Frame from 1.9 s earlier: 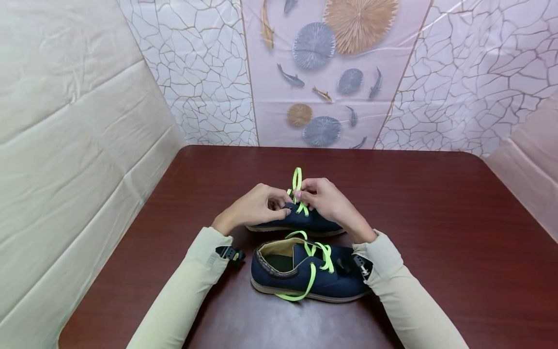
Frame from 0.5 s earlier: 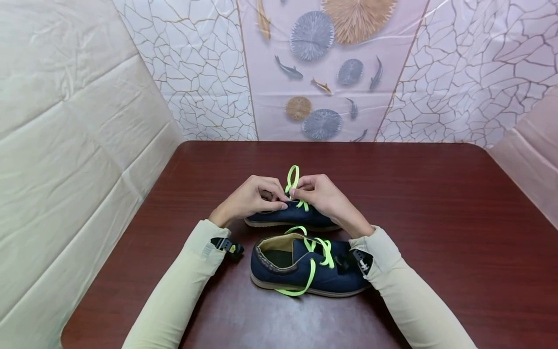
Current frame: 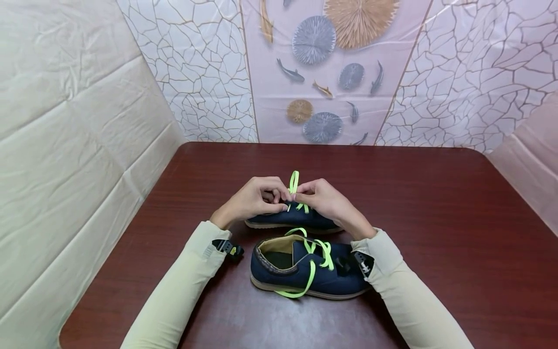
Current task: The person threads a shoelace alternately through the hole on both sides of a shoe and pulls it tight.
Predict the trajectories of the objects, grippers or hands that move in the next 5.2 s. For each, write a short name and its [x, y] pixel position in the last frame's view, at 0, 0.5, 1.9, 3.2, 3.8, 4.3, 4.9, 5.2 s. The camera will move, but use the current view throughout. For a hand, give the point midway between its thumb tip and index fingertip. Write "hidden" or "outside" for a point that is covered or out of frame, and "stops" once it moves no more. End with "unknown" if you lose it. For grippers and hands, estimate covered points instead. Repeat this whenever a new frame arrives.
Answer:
neon green shoelace: [296, 194] [296, 196] [296, 204] [292, 202] [281, 206] [295, 208] [289, 218] [289, 217]
left hand: [294, 204] [297, 210] [291, 193] [288, 184] [273, 165] [276, 166] [280, 208] [276, 225]
right hand: [296, 198] [300, 198] [298, 193] [298, 196] [299, 197] [306, 207] [316, 214] [318, 217]

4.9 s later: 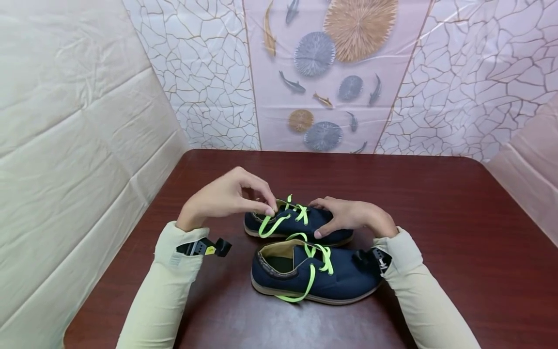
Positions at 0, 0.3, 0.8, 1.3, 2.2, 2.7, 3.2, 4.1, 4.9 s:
navy blue shoe: [298, 224] [299, 223] [298, 223] [298, 223] [302, 215] [309, 206] stops
neon green shoelace: [288, 215] [288, 217] [286, 216] [299, 205] stops
left hand: [281, 212] [277, 229] [255, 233] [249, 227] [269, 212] [274, 202] [267, 215] [267, 278] [266, 280]
right hand: [316, 219] [318, 222] [319, 222] [319, 222] [338, 217] [344, 203] [344, 206] [355, 272] [356, 275]

